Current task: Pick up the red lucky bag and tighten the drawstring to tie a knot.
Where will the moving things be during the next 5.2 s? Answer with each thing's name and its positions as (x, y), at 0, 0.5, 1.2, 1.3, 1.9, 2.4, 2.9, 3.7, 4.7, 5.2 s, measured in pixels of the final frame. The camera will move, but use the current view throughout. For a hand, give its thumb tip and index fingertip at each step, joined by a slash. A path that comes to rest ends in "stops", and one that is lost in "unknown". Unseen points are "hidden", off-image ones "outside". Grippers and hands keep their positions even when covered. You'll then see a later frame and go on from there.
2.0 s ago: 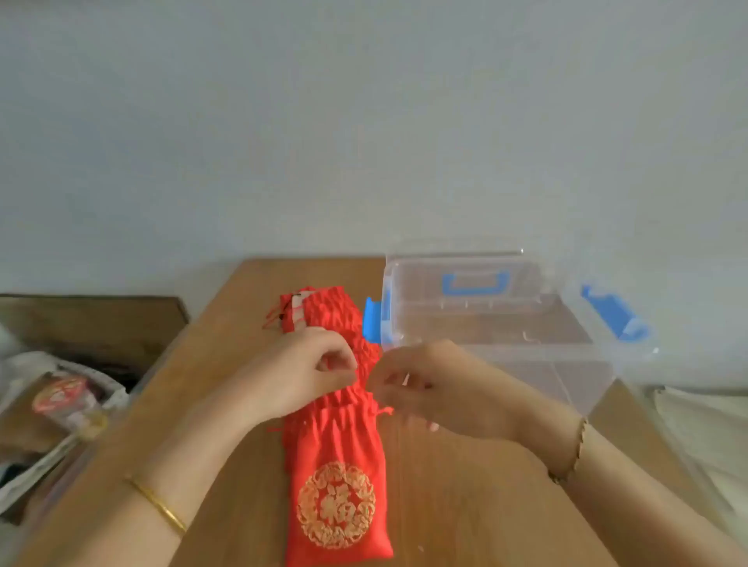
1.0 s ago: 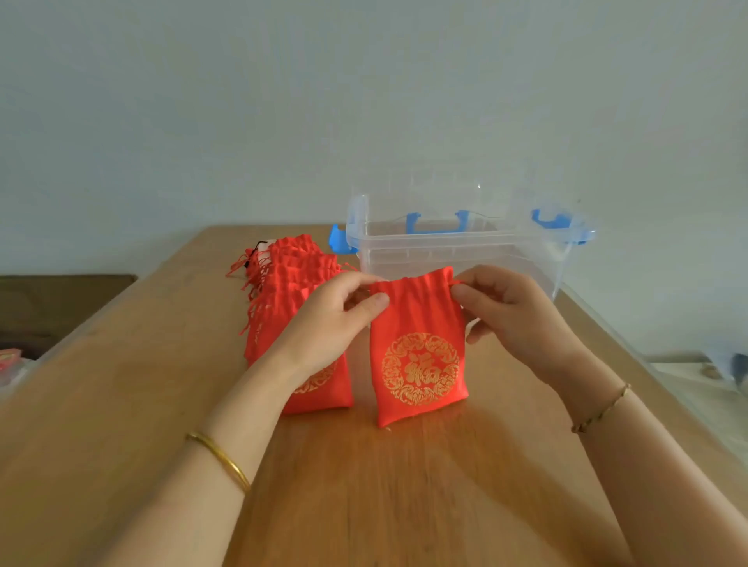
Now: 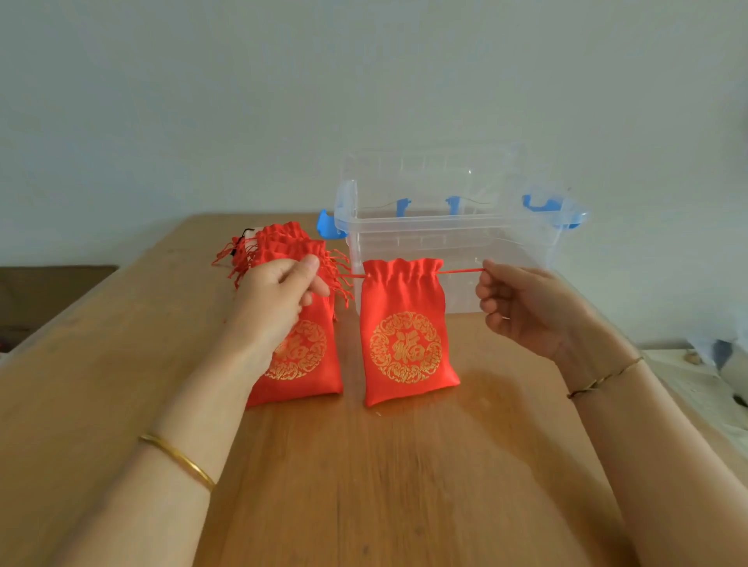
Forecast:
red lucky bag with gold emblem: (406, 333) (394, 330) (403, 318) (403, 317) (417, 313) (407, 330) (420, 304) (425, 345) (434, 335) (436, 328)
left hand: (312, 255)/(325, 287) (349, 175)/(360, 213) (421, 193)/(435, 204) (420, 193)/(435, 198) (430, 220)/(462, 186) (417, 215)/(433, 198) (386, 192)/(380, 216) (443, 236)/(445, 249) (451, 234)/(447, 228) (462, 253)/(462, 241)
right hand: (478, 263)/(482, 280) (481, 206)/(478, 238) (432, 179)/(422, 218) (427, 192)/(429, 221) (428, 209)/(411, 224) (445, 227)/(443, 241) (483, 266)/(477, 278) (461, 259)/(456, 246) (448, 258)/(473, 278) (454, 251)/(475, 263)

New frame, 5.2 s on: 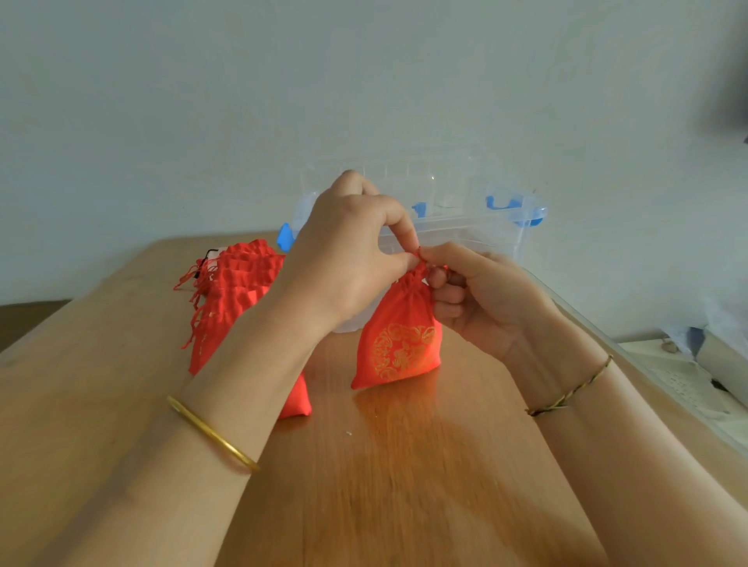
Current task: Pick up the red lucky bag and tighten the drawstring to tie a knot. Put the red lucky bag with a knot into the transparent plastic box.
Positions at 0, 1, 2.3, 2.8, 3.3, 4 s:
red lucky bag with gold emblem: (399, 334) (384, 295) (346, 293) stops
red lucky bag with gold emblem: (285, 376) (285, 376) (250, 357) (348, 328) (387, 308) (387, 309)
left hand: (421, 254)/(419, 242) (348, 207)/(355, 217) (262, 290)/(261, 288) (343, 260)/(339, 237) (353, 271)/(359, 272) (313, 264)/(307, 276)
right hand: (414, 253)/(435, 264) (392, 287)/(396, 279) (338, 248)/(317, 254) (377, 271)/(366, 265) (434, 271)/(426, 278) (467, 243)/(468, 261)

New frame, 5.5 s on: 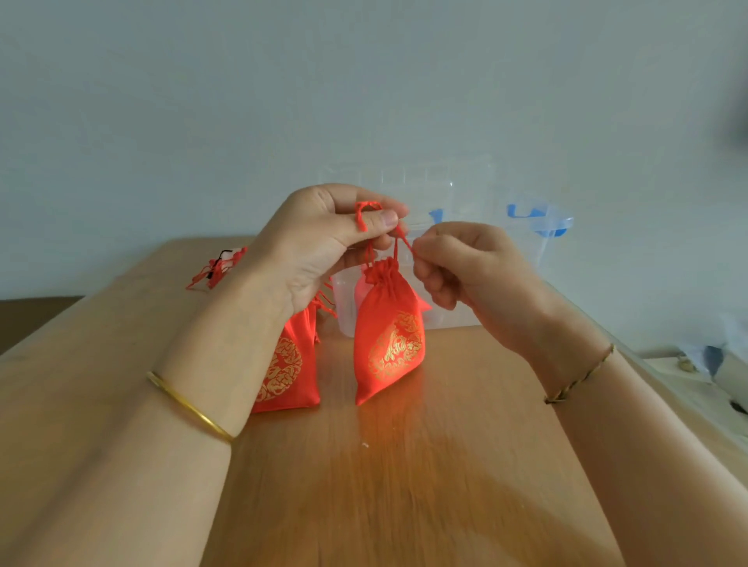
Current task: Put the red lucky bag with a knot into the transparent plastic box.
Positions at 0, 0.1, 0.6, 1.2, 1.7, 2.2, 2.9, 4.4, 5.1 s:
red lucky bag with gold emblem: (389, 331) (387, 323) (392, 360) (398, 342) (417, 326) (411, 352) (405, 346) (410, 336) (421, 330)
left hand: (394, 219)/(408, 211) (399, 228)/(413, 215) (408, 225)/(435, 186) (375, 197)/(386, 239) (345, 163)/(334, 246) (435, 270)/(432, 275) (406, 239)/(406, 242) (406, 222)/(413, 201) (426, 251)/(422, 241)
right hand: (411, 243)/(423, 271) (429, 237)/(424, 262) (409, 243)/(388, 259) (445, 212)/(450, 244) (474, 225)/(489, 250) (459, 194)/(444, 221) (400, 266)/(411, 252) (420, 255)/(421, 267) (426, 251)/(432, 268)

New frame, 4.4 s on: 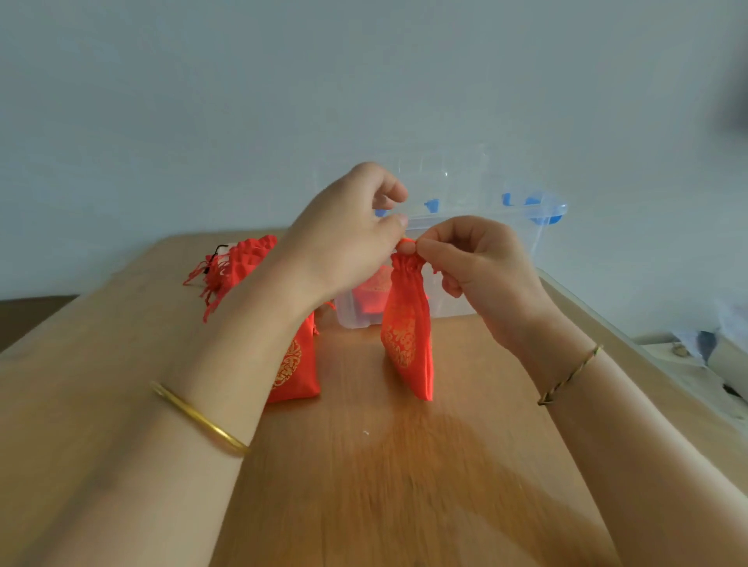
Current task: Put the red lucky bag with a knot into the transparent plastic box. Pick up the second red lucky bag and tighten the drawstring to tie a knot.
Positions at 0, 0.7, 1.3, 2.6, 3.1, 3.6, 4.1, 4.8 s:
red lucky bag with gold emblem: (408, 324) (419, 318) (400, 324) (352, 284) stops
red lucky bag with gold emblem: (289, 352) (289, 352) (289, 352) (289, 352) (267, 344) (316, 336) (414, 313) (413, 315)
left hand: (402, 211)/(409, 190) (422, 240)/(418, 230) (379, 239)/(377, 250) (271, 297)/(276, 288) (269, 276)/(261, 277) (332, 236)/(327, 246) (388, 281)/(386, 269) (342, 254)/(339, 266)
right hand: (417, 244)/(417, 256) (422, 240)/(428, 256) (436, 256)/(436, 264) (366, 166)/(345, 164) (347, 298)/(333, 295) (361, 280)/(351, 278) (450, 257)/(440, 254) (476, 257)/(472, 286)

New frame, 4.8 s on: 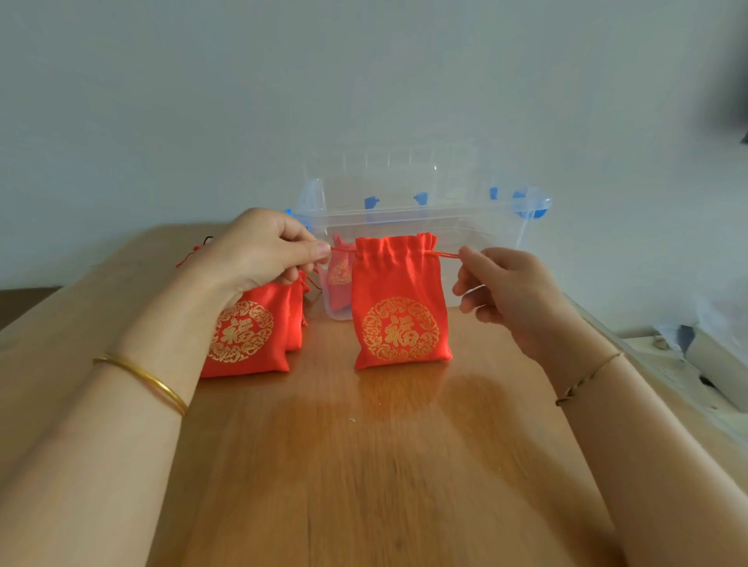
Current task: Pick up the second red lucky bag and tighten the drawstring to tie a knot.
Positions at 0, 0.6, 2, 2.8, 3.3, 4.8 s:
red lucky bag with gold emblem: (400, 306) (390, 312) (359, 326) (370, 313) (379, 311) (368, 312)
left hand: (330, 245)/(326, 257) (333, 159)/(334, 183) (377, 227)/(402, 199) (341, 199)/(351, 236) (342, 191)/(347, 222) (360, 243)/(350, 205)
right hand: (461, 248)/(457, 277) (457, 197)/(450, 223) (382, 215)/(365, 222) (413, 194)/(422, 221) (423, 204)/(432, 228) (374, 244)/(375, 255)

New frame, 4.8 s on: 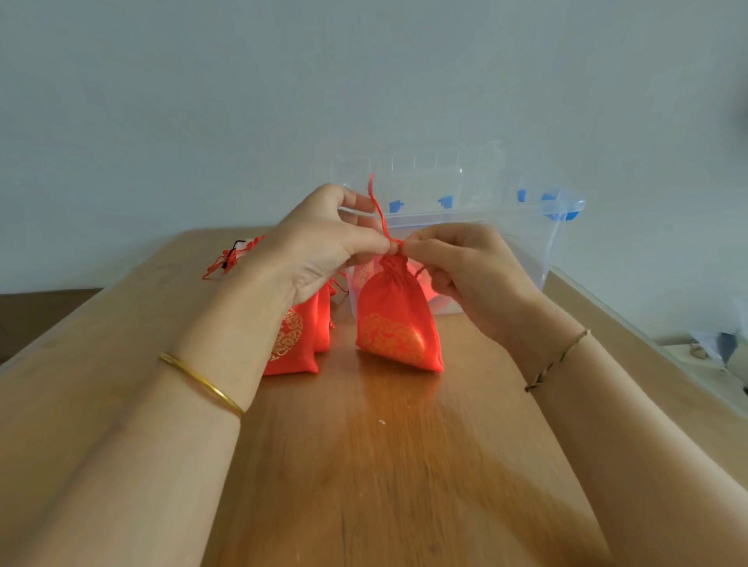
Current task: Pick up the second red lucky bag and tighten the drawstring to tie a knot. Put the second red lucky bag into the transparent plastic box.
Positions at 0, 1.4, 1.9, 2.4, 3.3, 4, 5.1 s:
red lucky bag with gold emblem: (397, 316) (410, 320) (401, 307) (397, 284) (381, 241) stops
red lucky bag with gold emblem: (289, 327) (289, 327) (289, 327) (289, 327) (272, 323) (382, 312) (397, 311)
left hand: (390, 247)/(380, 209) (410, 240)/(413, 233) (377, 239)/(383, 242) (360, 204)/(366, 209) (300, 269)/(298, 259) (371, 259)/(371, 229) (338, 256)/(338, 258)
right hand: (404, 248)/(405, 258) (414, 236)/(427, 253) (437, 260)/(439, 239) (408, 268)/(413, 262) (385, 163)/(370, 168) (411, 266)/(413, 270) (472, 239)/(467, 277)

